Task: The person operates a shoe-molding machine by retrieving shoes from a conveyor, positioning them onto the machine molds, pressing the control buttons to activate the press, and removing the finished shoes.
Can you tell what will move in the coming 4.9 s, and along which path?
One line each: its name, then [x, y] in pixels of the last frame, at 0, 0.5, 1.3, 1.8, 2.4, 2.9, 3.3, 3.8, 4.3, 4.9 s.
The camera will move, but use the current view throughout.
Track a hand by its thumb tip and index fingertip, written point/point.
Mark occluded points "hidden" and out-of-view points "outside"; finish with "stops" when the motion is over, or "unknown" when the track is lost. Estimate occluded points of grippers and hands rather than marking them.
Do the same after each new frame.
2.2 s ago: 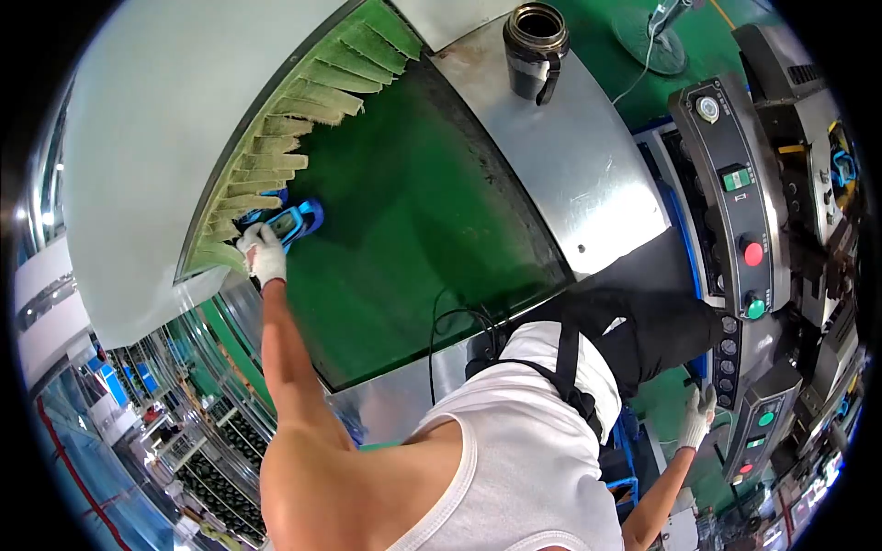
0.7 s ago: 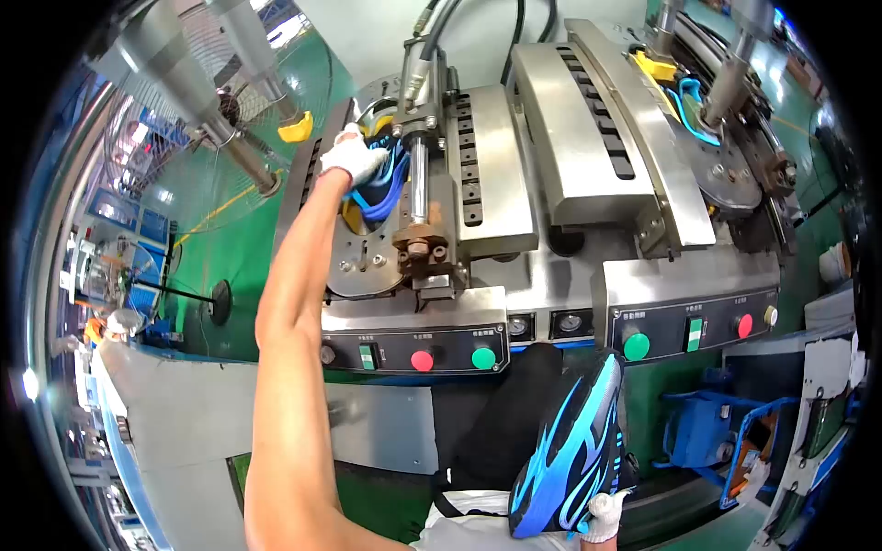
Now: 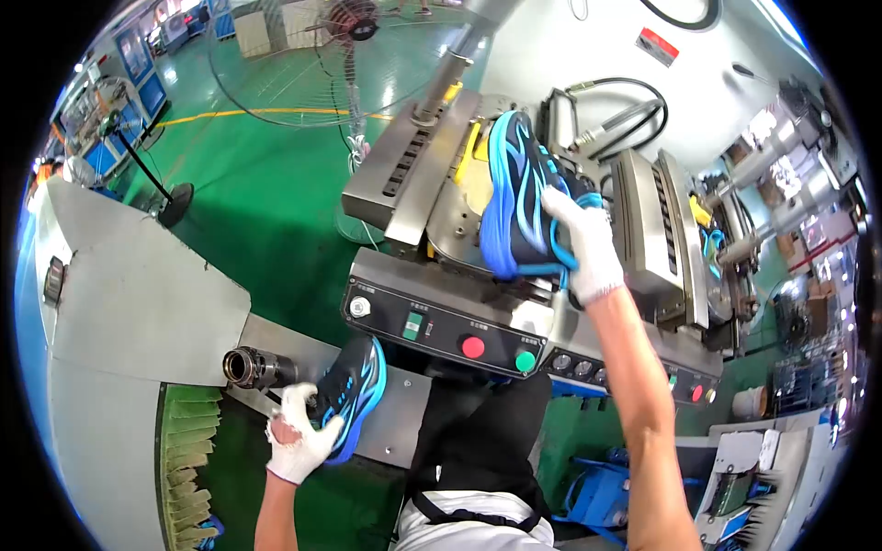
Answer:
black and blue sneaker: [531, 200] [502, 181] [531, 170] stops
black and blue sneaker: [350, 397] [337, 391] [403, 422] [633, 517] outside hidden hidden hidden hidden outside
black and blue sneaker: [207, 532] [207, 532] [207, 532] [207, 532] [207, 532] [207, 532] [207, 532] [219, 534] [270, 494] [544, 438]
left hand: [336, 421]/[313, 391] [339, 434]/[319, 404] [390, 411]/[386, 402] [641, 511]/[659, 506] [597, 506]/[617, 492] [532, 471]/[535, 452] [279, 490]/[276, 488] [198, 532]/[193, 539] [276, 493]/[265, 488] [561, 483]/[581, 465]
right hand: [548, 197]/[550, 195] [489, 161]/[498, 160] [482, 426]/[512, 365] [590, 535]/[622, 506] outside [688, 538]/[682, 540] [560, 430]/[574, 411] [587, 410]/[599, 387] [542, 434]/[547, 402] [533, 479]/[545, 448]

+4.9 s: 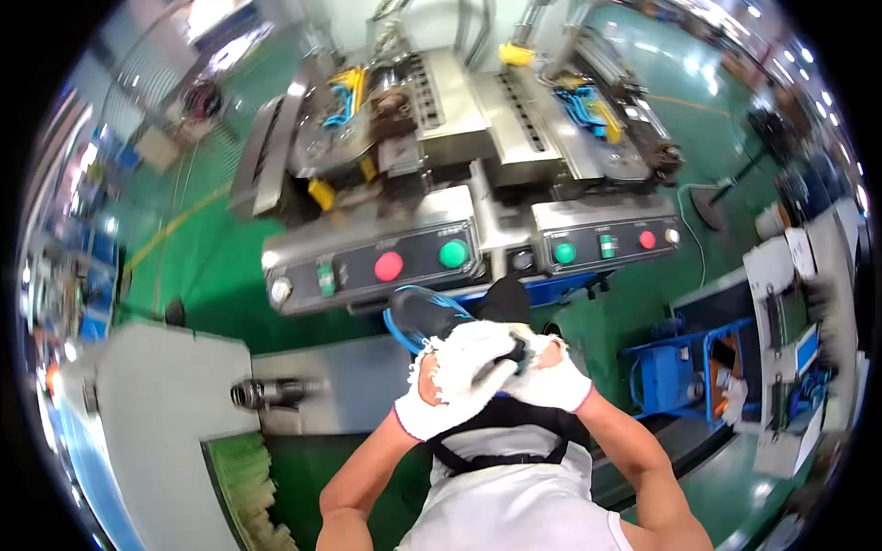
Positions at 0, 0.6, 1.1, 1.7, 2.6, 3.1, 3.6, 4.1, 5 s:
black and blue sneaker: [434, 324] [648, 317] [665, 295] [602, 96] [599, 88] stops
black and blue sneaker: [584, 107] [592, 115] [624, 94] [495, 328] [494, 336] [647, 332] [808, 327] hidden hidden
left hand: [502, 369]/[504, 339] [599, 97]/[583, 78] [616, 65]/[615, 52] [478, 340]/[502, 329] [485, 340]/[507, 325] [638, 352]/[671, 344] [701, 415]/[732, 404] [485, 373]/[478, 357] [258, 507]/[260, 513]
right hand: [493, 377]/[494, 341] [644, 364]/[643, 362] [659, 339]/[660, 343] [605, 91]/[614, 94] [523, 251]/[540, 208] [589, 422]/[649, 371] [795, 328]/[803, 344] [765, 325]/[775, 330] [577, 319]/[582, 291]

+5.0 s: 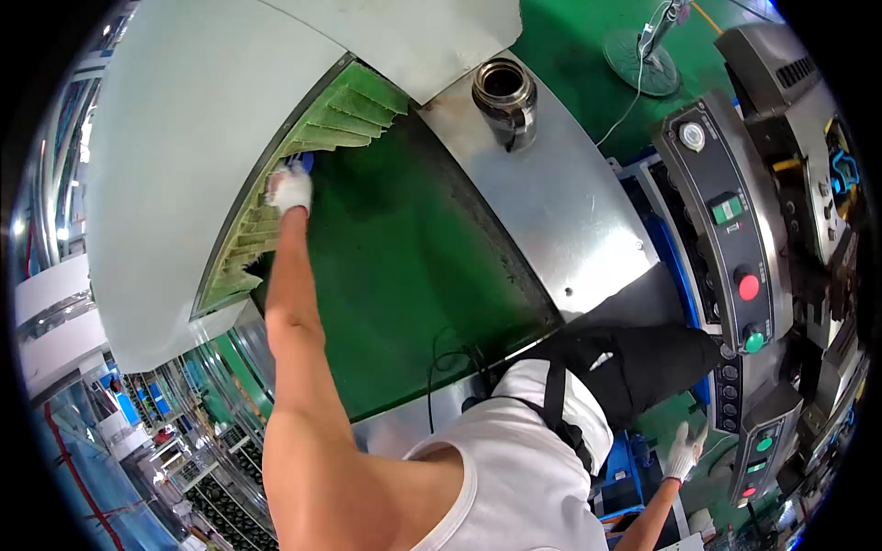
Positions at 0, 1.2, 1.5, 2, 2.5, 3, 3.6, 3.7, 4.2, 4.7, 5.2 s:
black and blue sneaker: [842, 168] [842, 168] [842, 168] [842, 168] [828, 172] [812, 201] [568, 216] [566, 215] [589, 232] [686, 356] outside
black and blue sneaker: [299, 165] [447, 236] [497, 269] [724, 410] [694, 436] [780, 388] [827, 168] [824, 166] hidden hidden hidden
left hand: [301, 163]/[294, 168] [449, 259]/[420, 223] [498, 255]/[490, 246] [832, 306]/[853, 280] unknown
right hand: [686, 426]/[707, 421] [690, 428]/[712, 414] [575, 359]/[609, 304] [696, 445]/[704, 404] [670, 476]/[678, 452] [750, 430]/[757, 420] [832, 155]/[836, 163] [823, 157]/[825, 164] [833, 239]/[856, 223] [675, 423]/[744, 388] outside

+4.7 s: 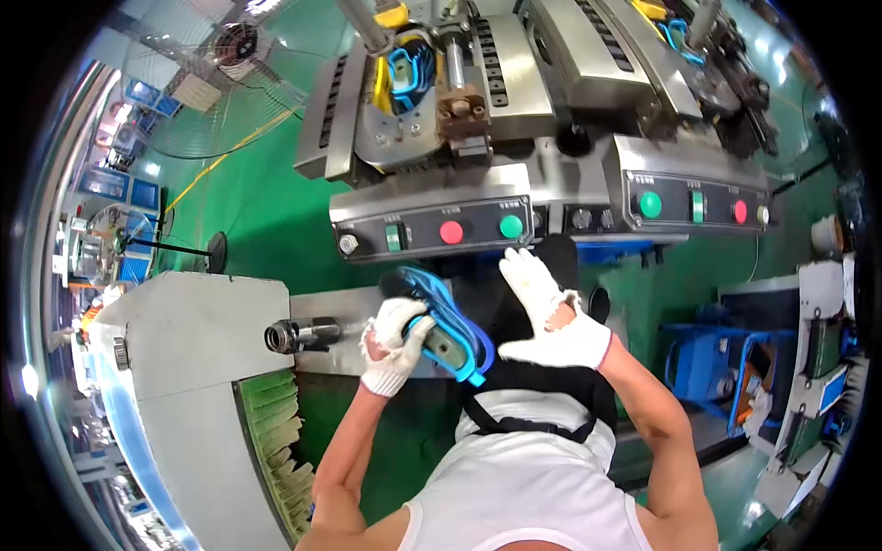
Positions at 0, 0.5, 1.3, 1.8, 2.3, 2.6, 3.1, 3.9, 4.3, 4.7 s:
black and blue sneaker: [441, 325] [758, 380] [823, 397] hidden hidden hidden hidden hidden hidden hidden
black and blue sneaker: [679, 37] [679, 37] [679, 37] [679, 37] [679, 37] [679, 37] [679, 37] [679, 37] [679, 37] [664, 81]
black and blue sneaker: hidden hidden hidden [278, 478] [307, 510] [315, 508] [324, 506] [441, 333] [721, 315] [713, 299]
left hand: [431, 322]/[425, 310] [739, 472]/[778, 461] [564, 341]/[565, 319] [371, 390]/[364, 385] [319, 517]/[309, 528] [315, 515]/[314, 521] [326, 519]/[329, 524] [530, 339]/[529, 306] [686, 110]/[675, 71] [670, 51]/[664, 43]
right hand: [504, 350]/[506, 265] [709, 434]/[732, 417] [785, 388]/[790, 392] [424, 537]/[397, 538] [318, 550]/[326, 548] [357, 404]/[355, 400] [519, 280]/[522, 271] [523, 337]/[529, 302] [686, 363]/[686, 340] [689, 358]/[685, 350]

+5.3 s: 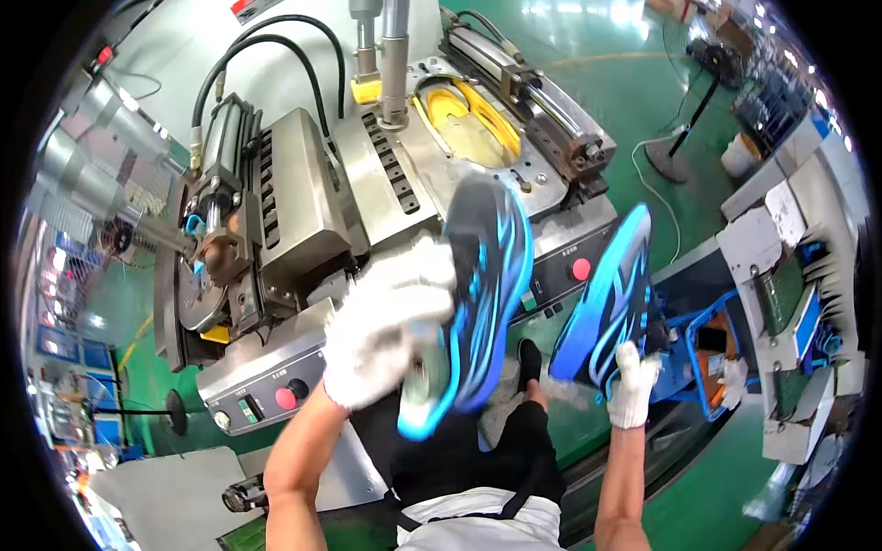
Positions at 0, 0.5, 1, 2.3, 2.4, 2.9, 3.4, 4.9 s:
black and blue sneaker: [471, 303] [393, 409] [387, 413] [809, 304] [805, 275] hidden hidden hidden
black and blue sneaker: [609, 303] [462, 128] [467, 83] stops
left hand: [425, 312]/[440, 302] [393, 444]/[411, 425] [407, 445]/[412, 426] [624, 471]/[657, 449] [574, 457]/[592, 432] [347, 509]/[344, 504] outside [333, 541]/[325, 541]
right hand: [621, 343]/[622, 330] [444, 118]/[469, 102] [438, 175]/[460, 135] [800, 294]/[804, 304] [793, 268]/[798, 268] [704, 314]/[706, 311] [464, 402]/[457, 369] [360, 505]/[346, 476]

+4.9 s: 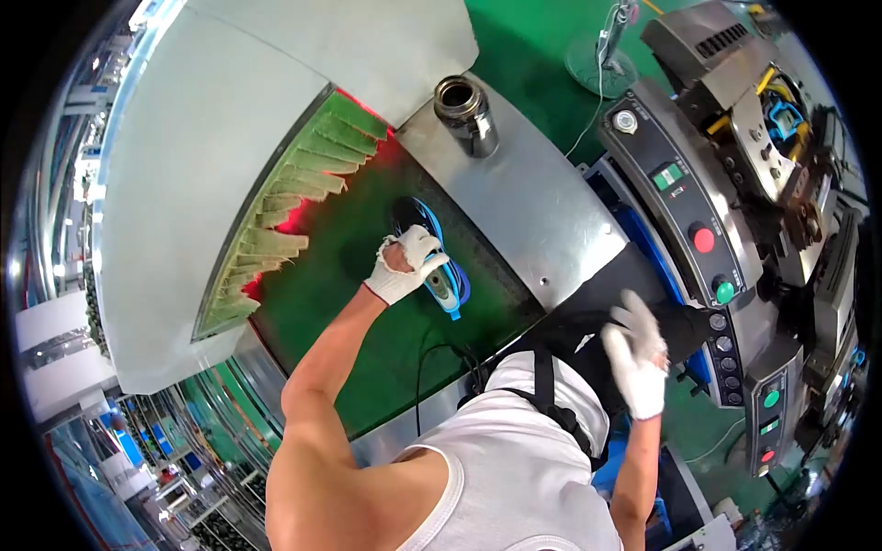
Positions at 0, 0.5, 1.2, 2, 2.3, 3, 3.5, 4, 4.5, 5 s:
black and blue sneaker: [783, 118] [783, 118] [769, 111] [529, 202] [520, 193] [527, 210] [675, 377] outside hidden hidden
black and blue sneaker: [433, 258] [658, 358] [705, 408] [814, 123] [771, 113] [822, 137] [822, 137] [822, 137] [822, 137] hidden
left hand: [446, 261]/[435, 246] [734, 341]/[758, 315] [798, 118]/[788, 77] [517, 224]/[511, 185] [505, 227]/[508, 187] [540, 220]/[544, 206] [713, 395]/[716, 393] outside [659, 387]/[674, 371] [441, 251]/[437, 238]
right hand: [609, 337]/[629, 300] [651, 360]/[658, 333] [681, 447]/[692, 432] [822, 128]/[821, 125] [770, 96]/[773, 98] [697, 279]/[737, 252] [629, 427]/[691, 400] outside outside [685, 421]/[693, 423]

